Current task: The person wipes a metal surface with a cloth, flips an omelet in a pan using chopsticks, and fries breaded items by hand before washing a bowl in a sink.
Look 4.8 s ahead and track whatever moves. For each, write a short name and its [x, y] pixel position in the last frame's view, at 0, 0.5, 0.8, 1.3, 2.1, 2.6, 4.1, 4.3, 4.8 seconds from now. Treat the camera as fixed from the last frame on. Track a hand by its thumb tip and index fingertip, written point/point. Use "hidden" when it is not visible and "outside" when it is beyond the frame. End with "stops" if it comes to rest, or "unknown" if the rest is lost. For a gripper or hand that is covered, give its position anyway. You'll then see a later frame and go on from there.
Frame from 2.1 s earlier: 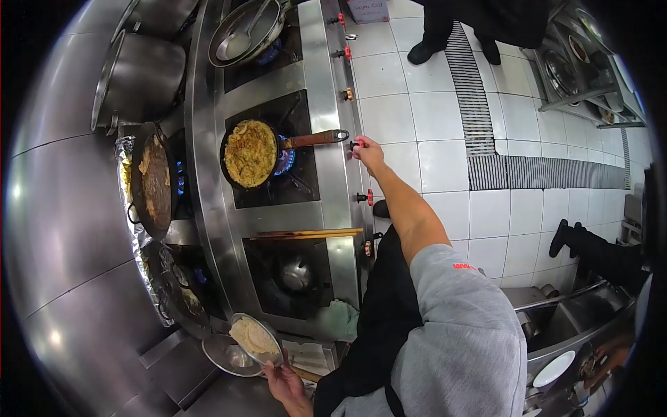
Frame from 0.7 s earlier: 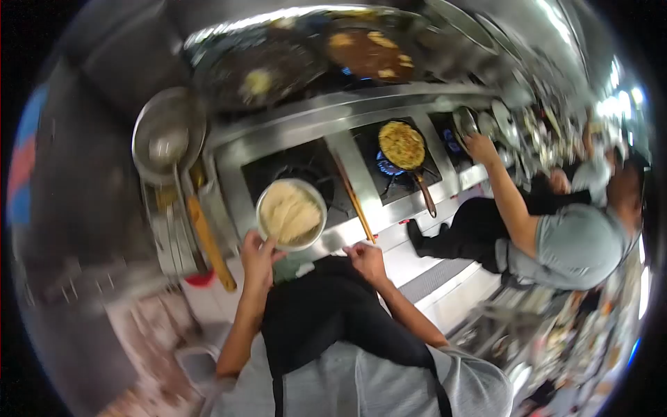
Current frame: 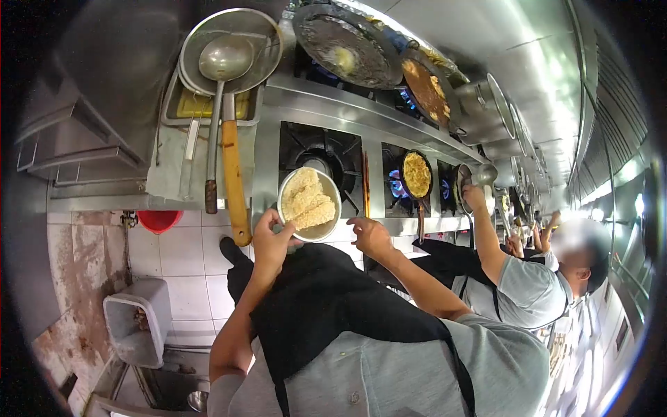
small steel bowl: [310, 204] [317, 205] [310, 229] [291, 318] [296, 327] [295, 323] [292, 319] [292, 318] [297, 338]
left hand: [294, 223]/[285, 224] [303, 225]/[297, 226] [311, 254]/[306, 257] [299, 338]/[295, 340] [304, 349]/[297, 348] [301, 344]/[297, 345] [298, 341]/[292, 340] [297, 339]/[293, 340] [303, 358]/[298, 366]
right hand: [357, 229]/[354, 228] [384, 262]/[386, 264] [385, 249]/[392, 251] [384, 236]/[387, 236] [388, 232]/[387, 234] [388, 232]/[387, 235] [388, 233]/[386, 235] [387, 232]/[387, 235] [373, 275]/[371, 275]

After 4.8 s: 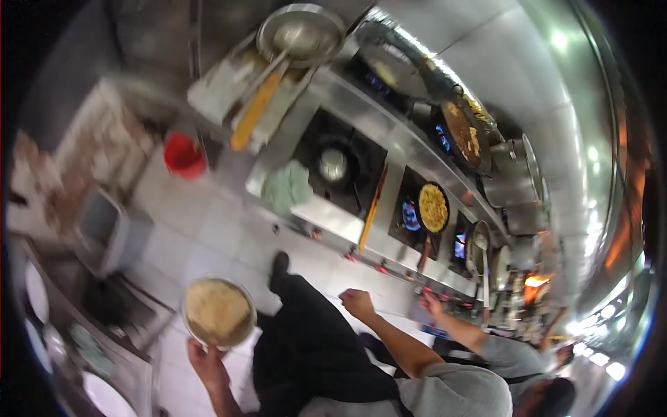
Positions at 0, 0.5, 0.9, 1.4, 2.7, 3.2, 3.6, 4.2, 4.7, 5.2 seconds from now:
small steel bowl: [219, 314] [232, 207] [308, 113] [342, 78] [348, 71] [341, 67] [324, 69] [348, 61] [351, 49] [327, 48]
breaded fillet: hidden hidden [321, 89] [371, 42] [427, 50] hidden hidden hidden hidden hidden
breaded fillet: hidden hidden hidden hidden [356, 53] [388, 19] [375, 37] [388, 32] hidden hidden
breaded fillet: hidden hidden hidden [339, 97] [341, 91] [339, 84] [322, 88] [345, 80] [385, 24] [366, 41]
breaded fillet: hidden hidden hidden hidden hidden hidden hidden hidden [352, 42] [328, 38]
left hand: [214, 338]/[204, 345] [216, 242]/[206, 239] [285, 131]/[277, 129] [318, 83]/[308, 80] [324, 70]/[319, 67] [318, 66]/[312, 63] [299, 71]/[293, 69] [326, 62]/[319, 60] [331, 51]/[324, 50] [306, 51]/[299, 51]
right hand: [345, 296]/[344, 296] [339, 162]/[335, 155] [322, 112]/[312, 92] [374, 46]/[377, 45] [365, 58]/[367, 53] [398, 24]/[397, 14] [384, 27]/[383, 24] [364, 81]/[366, 70] [400, 22]/[398, 15] [378, 28]/[378, 25]

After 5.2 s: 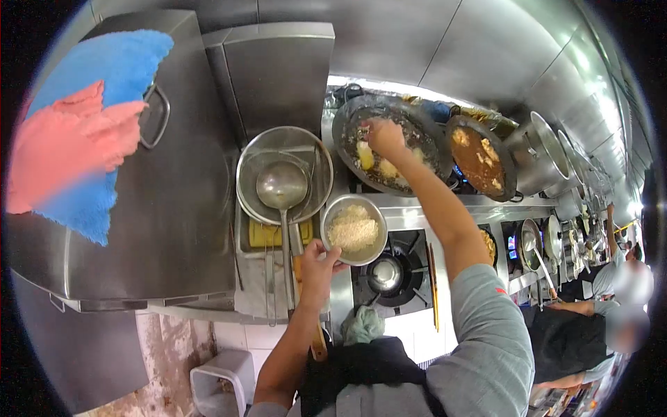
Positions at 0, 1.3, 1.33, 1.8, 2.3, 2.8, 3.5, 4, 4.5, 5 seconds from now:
small steel bowl: [353, 230] [365, 213] [364, 215] [368, 218] [386, 223] [382, 200] [383, 219] [391, 214] [383, 214] [373, 211]
breaded fillet: [353, 232] [390, 138] [389, 139] [393, 132] [393, 132] hidden hidden hidden hidden hidden
breaded fillet: hidden hidden hidden [370, 216] [383, 227] [394, 192] [430, 151] [430, 147] hidden hidden
breaded fillet: hidden hidden hidden hidden hidden [375, 203] [379, 217] [387, 213] [375, 213] [376, 209]
left hand: [338, 247]/[332, 251] [350, 233]/[342, 236] [348, 235]/[340, 238] [351, 235]/[345, 238] [371, 237]/[364, 238] [368, 215]/[361, 217] [367, 235]/[360, 238] [377, 233]/[370, 235] [372, 234]/[364, 237] [364, 228]/[355, 228]
right hand: [370, 136]/[367, 130] [393, 134]/[395, 124] [392, 134]/[394, 125] [387, 167]/[385, 159] [389, 228]/[381, 210] [403, 193]/[402, 180] [434, 140]/[434, 135] [397, 211]/[397, 196] [384, 209]/[387, 199] [379, 204]/[379, 192]

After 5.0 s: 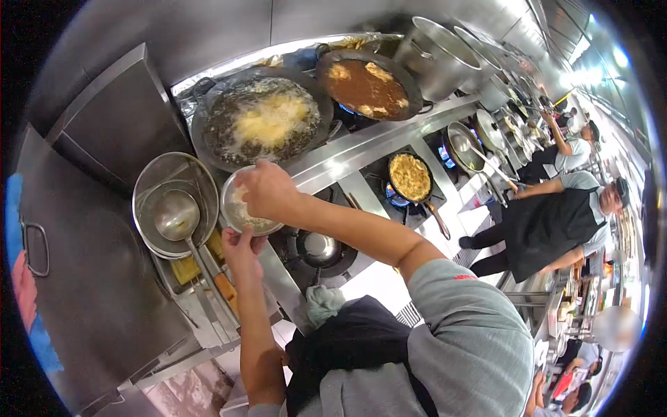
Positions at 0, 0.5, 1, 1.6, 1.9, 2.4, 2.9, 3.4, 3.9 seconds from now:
small steel bowl: [251, 202] [265, 224] [268, 319] outside outside outside outside outside outside
breaded fillet: [246, 203] [231, 134] hidden hidden hidden hidden hidden hidden hidden
left hand: [250, 225]/[242, 229] [262, 250]/[256, 256] [280, 354]/[273, 350] outside outside outside outside outside outside
right hand: [246, 196]/[241, 184] [230, 127]/[224, 117] [266, 290]/[244, 264] outside outside outside outside outside outside

